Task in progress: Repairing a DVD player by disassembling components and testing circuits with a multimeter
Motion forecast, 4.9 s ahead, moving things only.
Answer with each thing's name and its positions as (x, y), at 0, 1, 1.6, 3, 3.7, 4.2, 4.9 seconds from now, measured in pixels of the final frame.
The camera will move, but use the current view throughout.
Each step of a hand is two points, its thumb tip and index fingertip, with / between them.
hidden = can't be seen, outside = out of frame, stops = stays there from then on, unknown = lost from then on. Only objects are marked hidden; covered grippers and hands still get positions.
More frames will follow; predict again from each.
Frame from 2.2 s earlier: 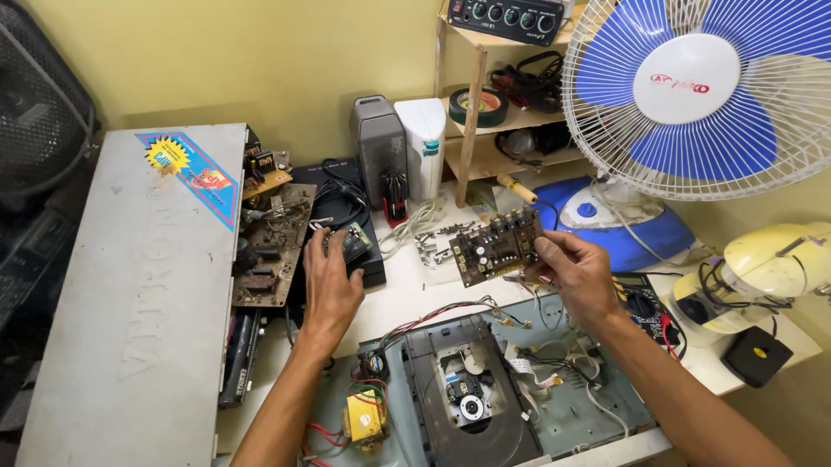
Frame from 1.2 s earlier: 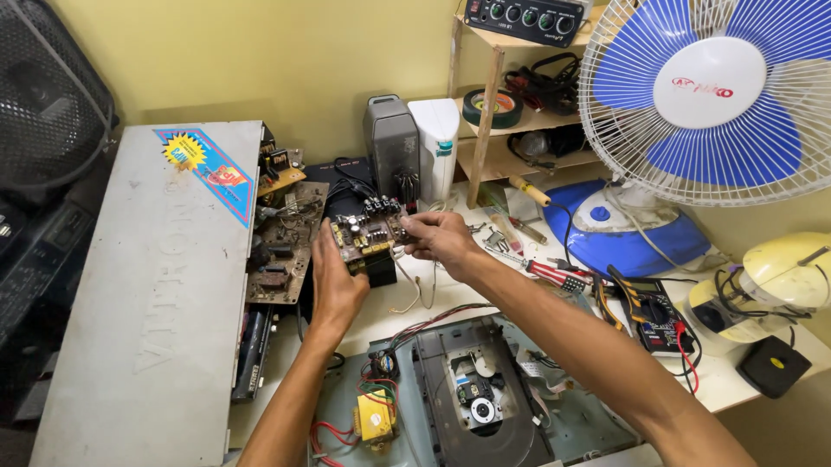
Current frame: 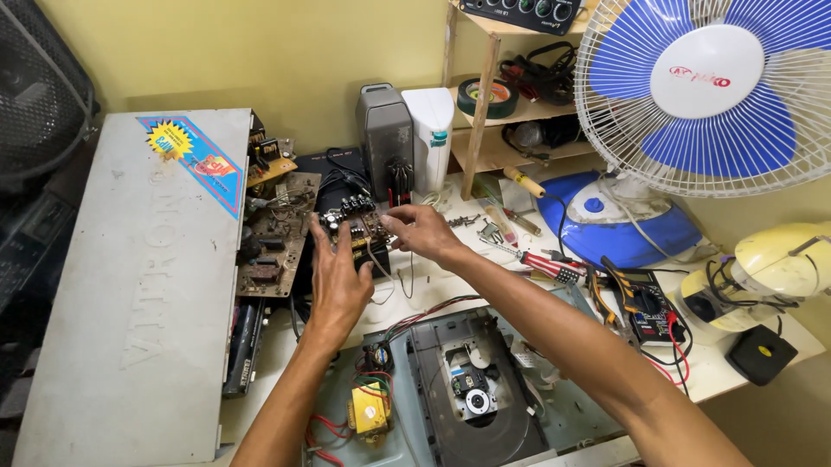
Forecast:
left hand: (369, 265)/(347, 223) (359, 268)/(341, 211) (362, 275)/(340, 217) (362, 248)/(349, 222) (372, 338)/(373, 310) (340, 361)/(345, 344) (345, 378)/(349, 354)
right hand: (381, 218)/(387, 211) (631, 333)/(628, 304) (602, 345)/(600, 310) (597, 345)/(593, 306) (593, 330)/(590, 298) (592, 333)/(590, 297) (603, 326)/(600, 298)

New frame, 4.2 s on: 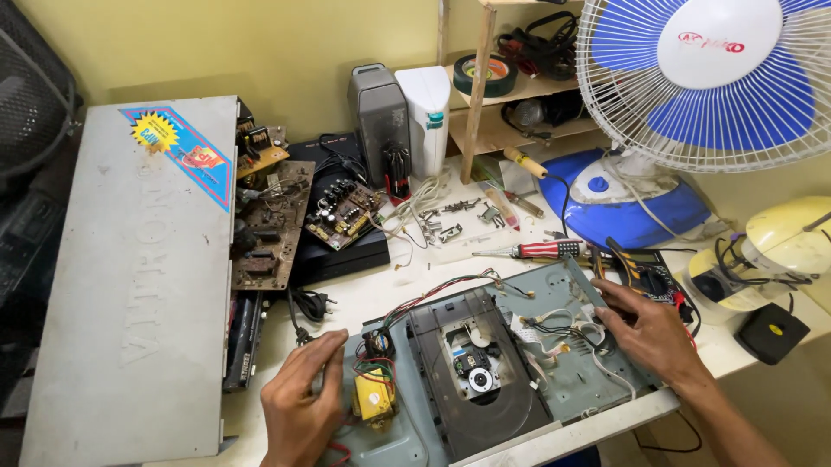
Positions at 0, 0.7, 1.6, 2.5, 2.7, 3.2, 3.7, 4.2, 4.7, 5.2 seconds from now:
left hand: (342, 352)/(346, 334) (347, 368)/(351, 344) (415, 330)/(396, 304) (408, 315)/(402, 312) (410, 317)/(401, 314) (407, 313)/(408, 311) (408, 310)/(408, 306) (430, 338)/(435, 316) (432, 406)/(453, 384) (424, 400)/(440, 381)
right hand: (598, 315)/(596, 279) (610, 308)/(607, 279) (554, 256)/(551, 231) (555, 256)/(548, 234) (555, 257)/(547, 234) (557, 256)/(547, 235) (556, 258)/(548, 235) (558, 255)/(550, 233) (557, 254)/(551, 234) (576, 268)/(573, 241)

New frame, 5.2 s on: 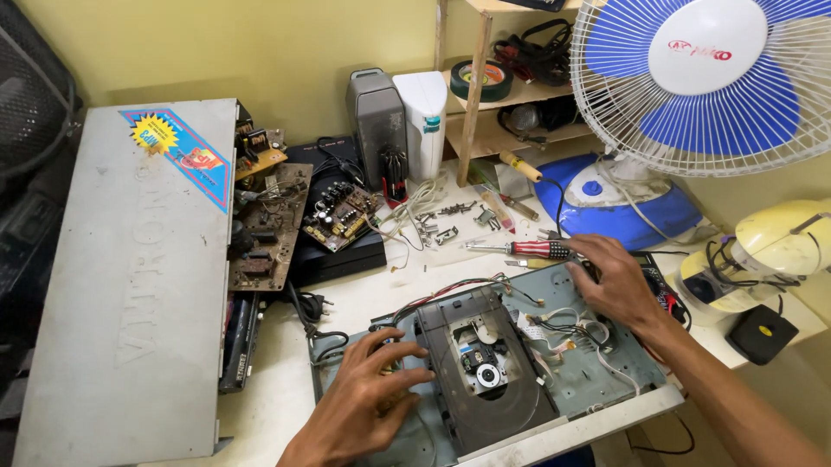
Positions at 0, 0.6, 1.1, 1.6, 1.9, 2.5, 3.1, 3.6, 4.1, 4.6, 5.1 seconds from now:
open DVD player chassis: (487, 363) (487, 363) (485, 362) (492, 358) (492, 357) (489, 356) (484, 359) (482, 358) (480, 355) (481, 354) (478, 338)
left hand: (416, 398)/(431, 378) (488, 440)/(474, 451) (483, 445)/(481, 451) (484, 424)/(491, 438) (482, 425)/(493, 436) outside/(373, 452) (355, 464)/(354, 444) (333, 449)/(322, 423) (363, 430)/(309, 393) (324, 424)/(323, 381) (313, 438)/(310, 351)
right hand: (568, 269)/(565, 242) (539, 272)/(529, 244) (526, 250)/(521, 242) (544, 246)/(533, 230) (560, 248)/(547, 230) (535, 248)/(522, 236) (606, 296)/(597, 271) (650, 352)/(639, 335) (635, 342)/(633, 329) (646, 341)/(634, 314) (691, 321)/(650, 285)

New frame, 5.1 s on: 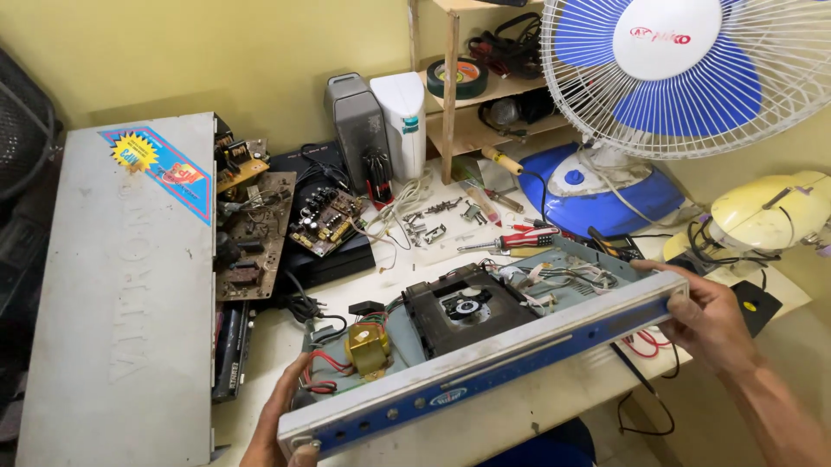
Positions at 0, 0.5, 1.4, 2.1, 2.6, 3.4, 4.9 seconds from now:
open DVD player chassis: (470, 332) (463, 280) (445, 246) (446, 242) stops
left hand: (310, 440)/(306, 356) (295, 362)/(242, 309) (283, 293)/(242, 248) (282, 280)/(241, 237) stops
right hand: (676, 302)/(636, 270) (645, 208)/(629, 237) (618, 157)/(634, 200) (610, 142)/(630, 195) (613, 143)/(636, 192) (611, 142)/(631, 190) (611, 141)/(629, 191)

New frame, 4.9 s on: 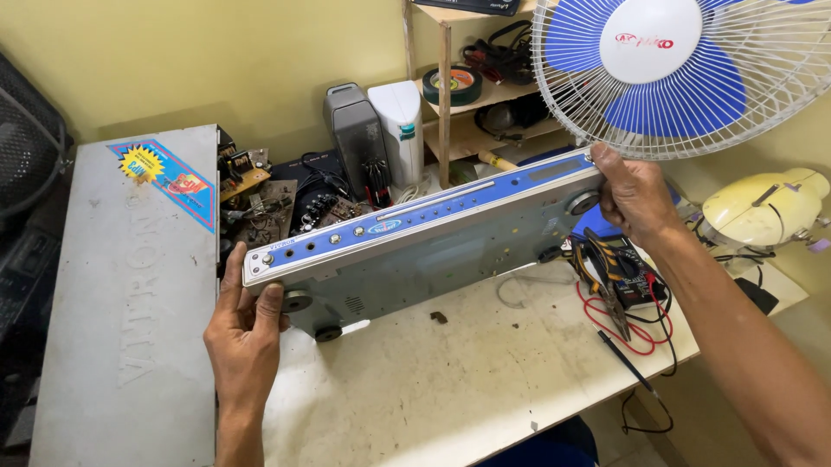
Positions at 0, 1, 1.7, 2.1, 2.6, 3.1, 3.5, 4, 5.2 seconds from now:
open DVD player chassis: (432, 245) (435, 244) (433, 245) (432, 242) (432, 245) (463, 307) (475, 335) (467, 350) (458, 339)
left hand: (276, 285)/(238, 244) (402, 266)/(353, 236) (406, 284)/(355, 239) (412, 303)/(387, 274) (410, 311)/(384, 284) (247, 416)/(254, 402) (317, 406)/(283, 375) (328, 393)/(296, 369) (320, 399)/(277, 365)
right hand: (596, 145)/(617, 193) (597, 147)/(617, 192) (593, 146)/(619, 190) (592, 144)/(614, 187) (592, 148)/(620, 193) (642, 228)/(618, 244) (641, 284)/(623, 271) (635, 354)/(622, 319) (628, 357)/(624, 292)

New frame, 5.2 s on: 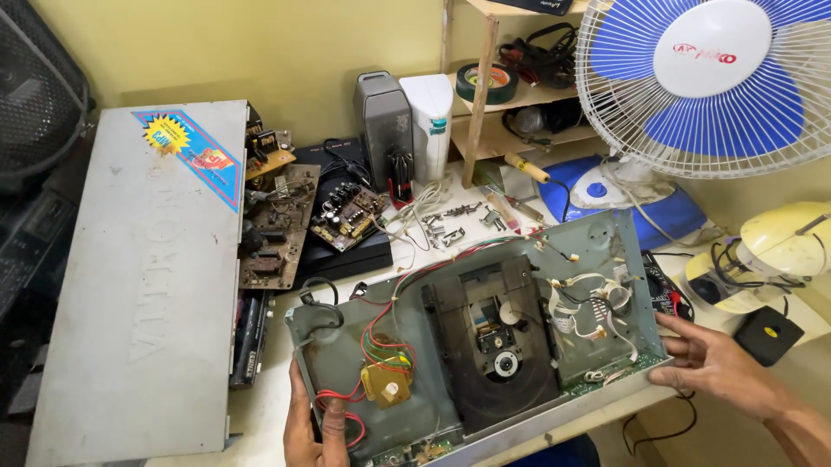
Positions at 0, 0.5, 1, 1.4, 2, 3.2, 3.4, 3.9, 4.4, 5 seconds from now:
open DVD player chassis: (480, 344) (479, 345) (472, 351) (476, 351) (482, 362) (481, 358) (474, 359) (470, 362) (465, 358) (465, 373)
left hand: (338, 395)/(294, 355) (336, 395)/(296, 355) (324, 398)/(289, 362) (303, 391)/(280, 355) (292, 397)/(270, 358) (298, 397)/(266, 359) (290, 403)/(257, 366) (285, 409)/(243, 378) (300, 401)/(270, 365) (301, 422)/(277, 384)
right hand: (652, 377)/(649, 310) (649, 383)/(642, 314) (646, 388)/(631, 328) (703, 408)/(685, 343) outside/(727, 397) (703, 412)/(699, 397) (693, 415)/(686, 401) (680, 409)/(680, 398) (641, 371)/(646, 391) (651, 359)/(633, 358)

